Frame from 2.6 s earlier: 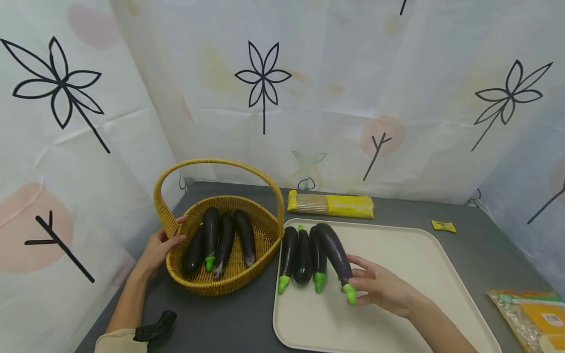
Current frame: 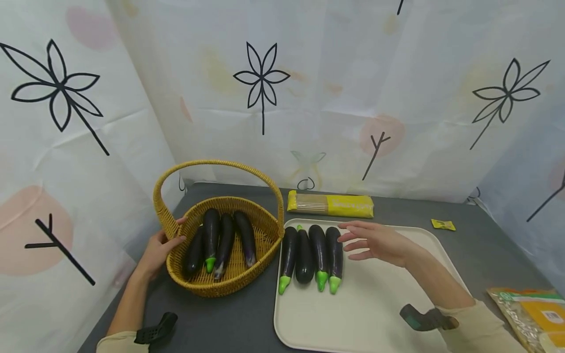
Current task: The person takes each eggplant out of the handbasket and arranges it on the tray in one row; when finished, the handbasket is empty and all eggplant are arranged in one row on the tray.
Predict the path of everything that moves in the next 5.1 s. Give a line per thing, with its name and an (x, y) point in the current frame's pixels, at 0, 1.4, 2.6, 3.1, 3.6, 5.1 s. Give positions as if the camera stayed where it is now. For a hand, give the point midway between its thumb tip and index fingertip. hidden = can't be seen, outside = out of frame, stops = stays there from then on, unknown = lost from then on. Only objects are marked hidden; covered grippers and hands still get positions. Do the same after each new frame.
right hand: (343, 230) (241, 215) (246, 210) (246, 216) (240, 228) (237, 216)

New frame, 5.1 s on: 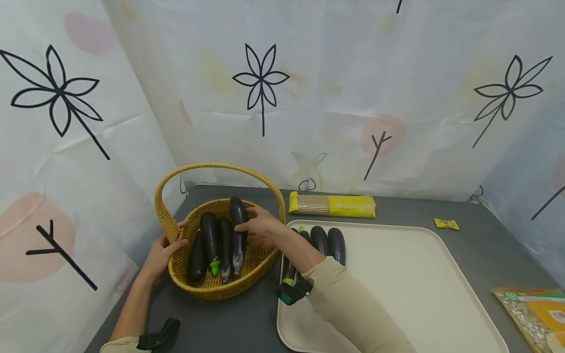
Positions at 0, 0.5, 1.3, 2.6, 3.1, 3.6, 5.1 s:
long eggplant with purple stem: (239, 233) (243, 250) (295, 289) (357, 257) stops
right hand: (238, 218) (240, 233) (291, 270) (361, 245) (358, 248) (357, 245) (308, 237)

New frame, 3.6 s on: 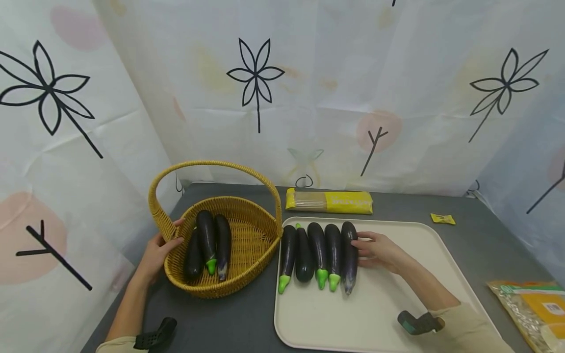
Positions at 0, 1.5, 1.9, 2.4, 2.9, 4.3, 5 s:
long eggplant with purple stem: (224, 246) (224, 246) (224, 246) (224, 246) (224, 246) (224, 244) (224, 235)
right hand: (354, 241) (305, 235) (266, 241) (236, 235) (228, 230) (220, 240) (224, 230)

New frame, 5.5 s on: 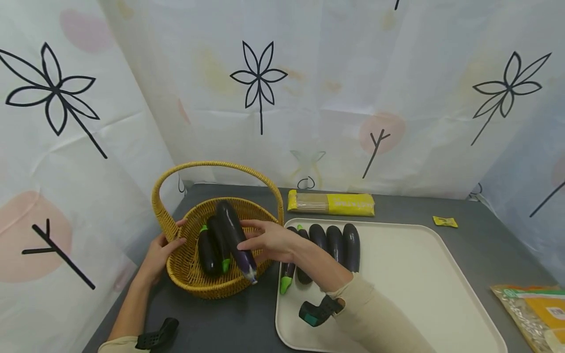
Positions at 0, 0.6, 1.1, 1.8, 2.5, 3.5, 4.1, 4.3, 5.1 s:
long eggplant with purple stem: (236, 239) (275, 256) (317, 267) (373, 254) (373, 257) (367, 253) stops
right hand: (238, 234) (275, 249) (319, 259) (375, 250) (375, 255) (388, 238) (376, 222) (362, 222) (290, 228)

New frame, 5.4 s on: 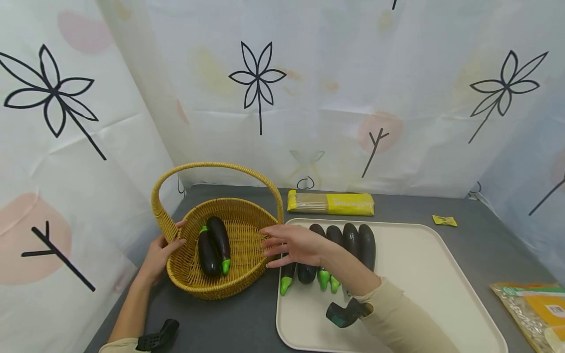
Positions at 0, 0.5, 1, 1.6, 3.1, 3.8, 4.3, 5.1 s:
dark eggplant with green stem: (221, 241) (221, 241) (221, 241) (220, 242) (214, 229) (237, 245) (282, 266) (361, 251)
right hand: (261, 233) (237, 229) (225, 227) (220, 238) (213, 227) (242, 241) (286, 262) (369, 251)

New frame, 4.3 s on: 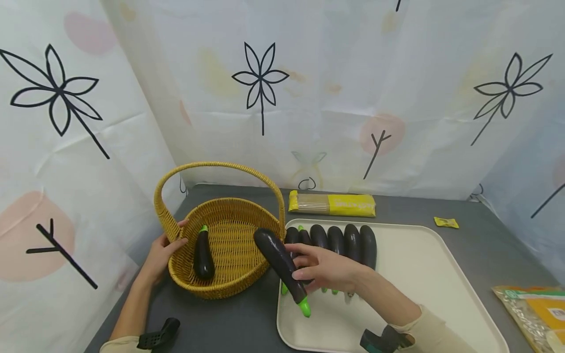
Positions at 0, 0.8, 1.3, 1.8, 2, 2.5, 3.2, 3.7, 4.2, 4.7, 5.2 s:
dark eggplant with green stem: (282, 266) (362, 252) (385, 247) (386, 252) (386, 254) (385, 256) stops
right hand: (287, 262) (370, 252) (392, 249) (392, 255) (391, 257) (394, 255) (409, 233) (374, 215) (312, 227) (261, 236) (227, 238)

